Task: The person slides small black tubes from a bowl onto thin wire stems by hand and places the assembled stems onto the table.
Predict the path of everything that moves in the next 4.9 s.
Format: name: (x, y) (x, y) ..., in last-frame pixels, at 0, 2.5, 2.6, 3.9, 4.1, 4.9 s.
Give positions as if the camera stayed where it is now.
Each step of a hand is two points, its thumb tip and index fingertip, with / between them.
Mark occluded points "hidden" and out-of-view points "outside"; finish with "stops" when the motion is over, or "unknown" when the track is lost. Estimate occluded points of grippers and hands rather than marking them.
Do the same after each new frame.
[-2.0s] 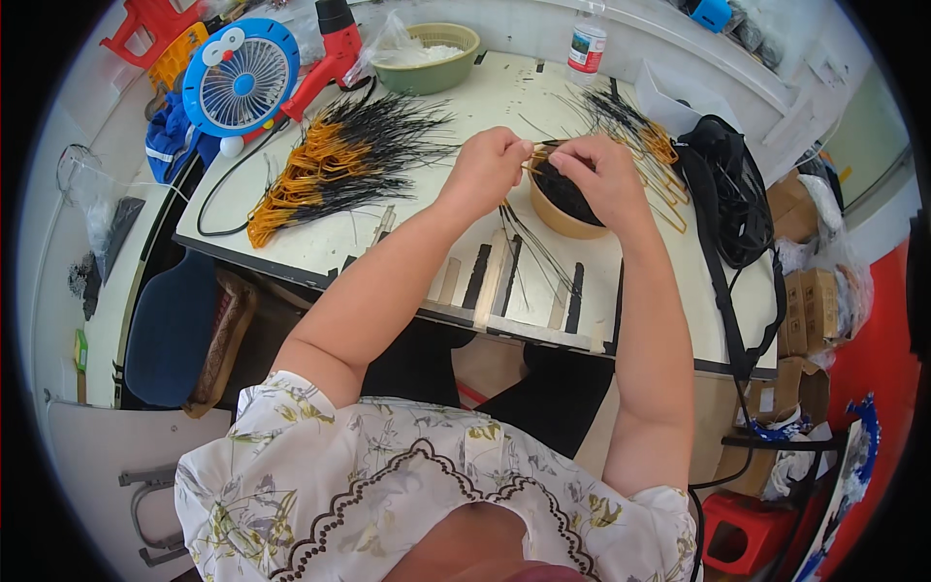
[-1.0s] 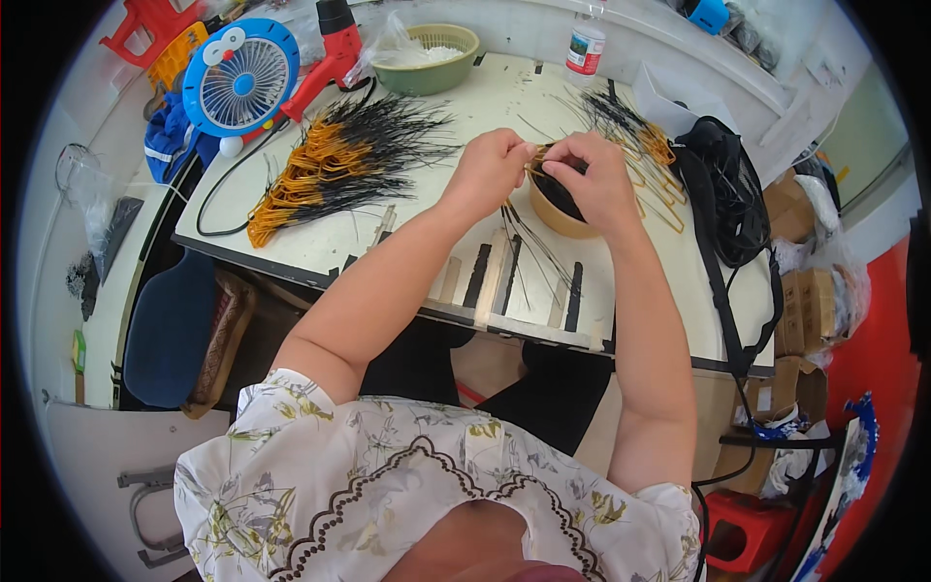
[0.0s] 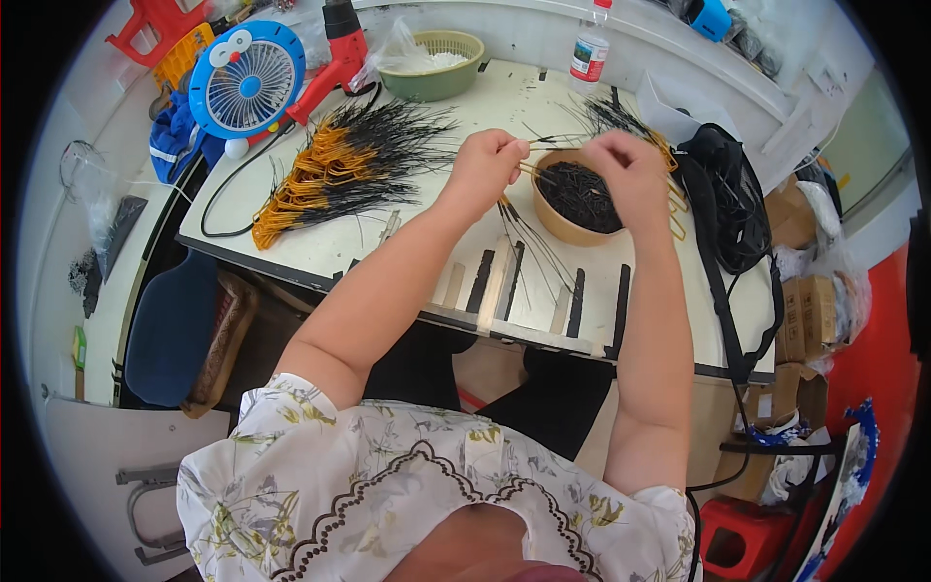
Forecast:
left hand: (525, 147)/(524, 160) (531, 150)/(531, 161) (533, 151)/(533, 162) (539, 158)/(536, 168) stops
right hand: (580, 165)/(585, 163) (594, 153)/(597, 144) (592, 153)/(595, 144) (562, 168)/(565, 171) (561, 172)/(564, 168) (571, 164)/(573, 161)

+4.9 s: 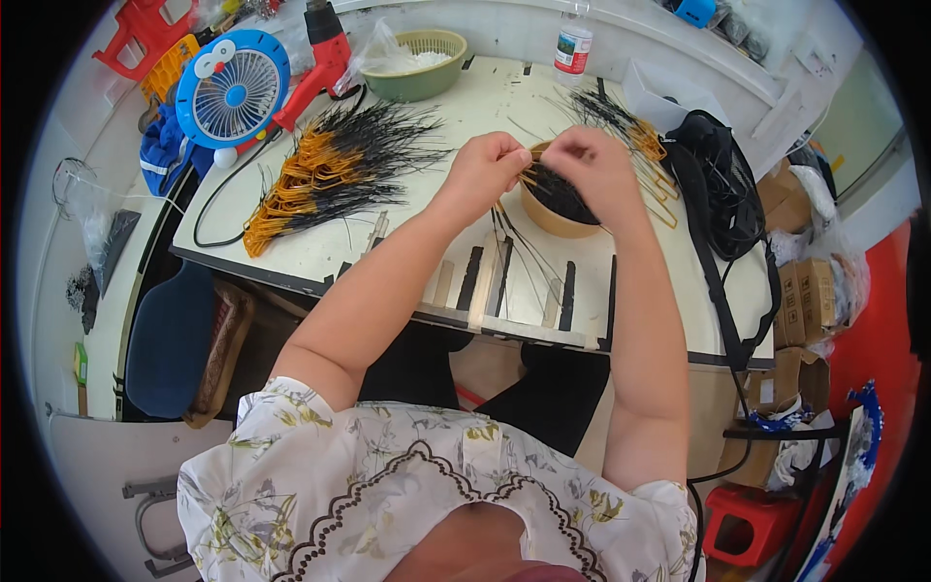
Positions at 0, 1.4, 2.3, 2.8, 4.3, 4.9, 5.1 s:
left hand: (527, 155)/(525, 165) (532, 156)/(529, 165) (531, 158)/(530, 166) (534, 159)/(532, 168) (537, 165)/(534, 173) (532, 158)/(544, 161) (526, 177)/(527, 176)
right hand: (557, 157)/(559, 153) (560, 159)/(565, 162) (553, 163)/(559, 163) (550, 159)/(555, 167) (549, 174)/(556, 181) (567, 170)/(561, 167) (565, 175)/(559, 177)

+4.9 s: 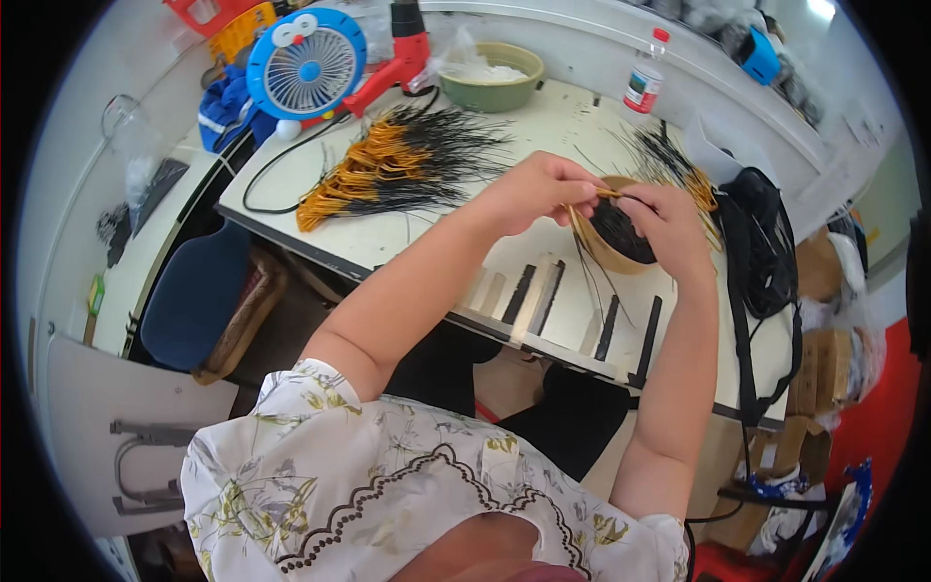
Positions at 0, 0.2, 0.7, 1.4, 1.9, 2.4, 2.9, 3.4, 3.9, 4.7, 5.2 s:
small bunch of orange-and-black wire stems: (576, 215) (569, 218) (434, 59) hidden hidden hidden hidden hidden hidden hidden hidden
left hand: (593, 188)/(602, 193) (585, 205)/(584, 204) (422, 63)/(430, 70) (629, 422)/(669, 407) outside outside/(598, 574) outside outside outside outside (611, 534)/(589, 529)
right hand: (623, 205)/(617, 201) (620, 209)/(613, 210) (679, 161)/(686, 140) (545, 173)/(538, 148) (547, 259)/(533, 239) (551, 253)/(540, 231) (548, 250)/(538, 235) (684, 216)/(681, 219) (697, 219)/(695, 222) (701, 249)/(702, 248) (707, 244)/(708, 248)

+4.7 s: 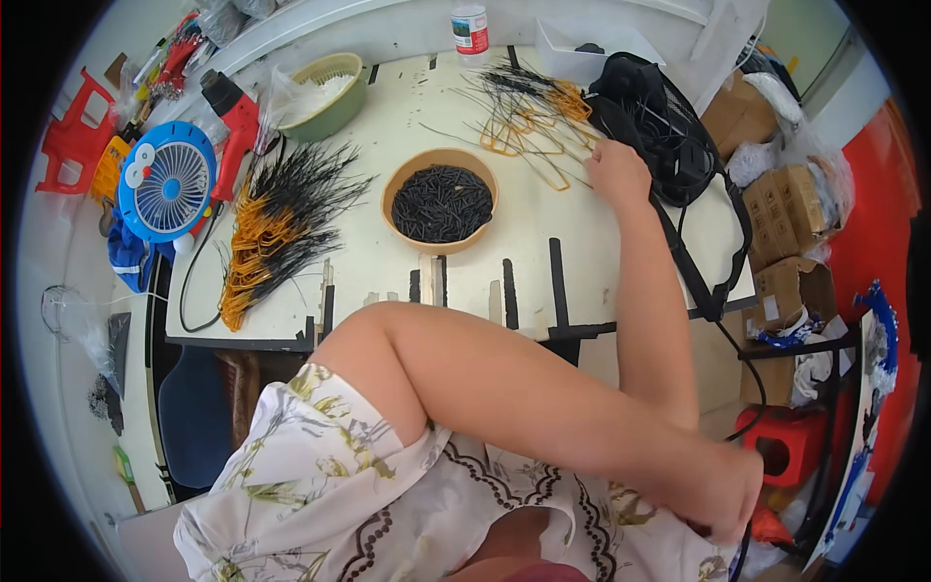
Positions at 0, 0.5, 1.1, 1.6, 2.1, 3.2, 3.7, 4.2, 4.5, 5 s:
tan bowl of small black tubes: (441, 202) (441, 202) (441, 202) (441, 202) (441, 202) (458, 222) stops
few bare orange-and-black wire stems: (543, 163) (543, 163) (543, 163) (543, 163) (543, 163) (543, 163) (543, 170) (550, 165) (590, 187) (566, 97)
left hand: (721, 535)/(695, 528) (591, 487)/(573, 485) (602, 478)/(598, 476) (713, 449)/(713, 436) (594, 470)/(598, 460) (413, 192)/(415, 178) (459, 148)/(459, 143) (470, 145)/(470, 141) (475, 142)/(478, 141) (503, 113)/(505, 104)
right hand: (598, 162)/(600, 160) (603, 155)/(606, 157) (595, 152)/(599, 155) (586, 155)/(590, 152) (595, 158)/(598, 158) (596, 187)/(605, 185) (563, 170)/(568, 162) (580, 172)/(581, 163) (618, 167)/(616, 160) (571, 100)/(562, 95)

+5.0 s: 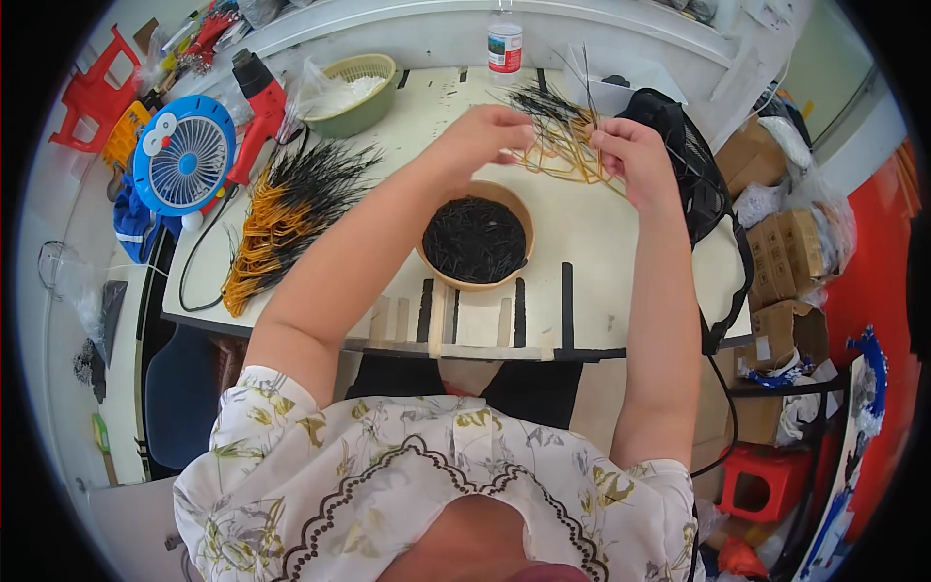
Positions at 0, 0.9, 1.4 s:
few bare orange-and-black wire stems: (595, 128) (561, 138) (570, 162)
left hand: (531, 136)/(532, 127) (501, 174)/(516, 168) (504, 174)/(517, 169)
right hand: (596, 130)/(588, 125) (555, 140)/(562, 139) (577, 161)/(582, 154)

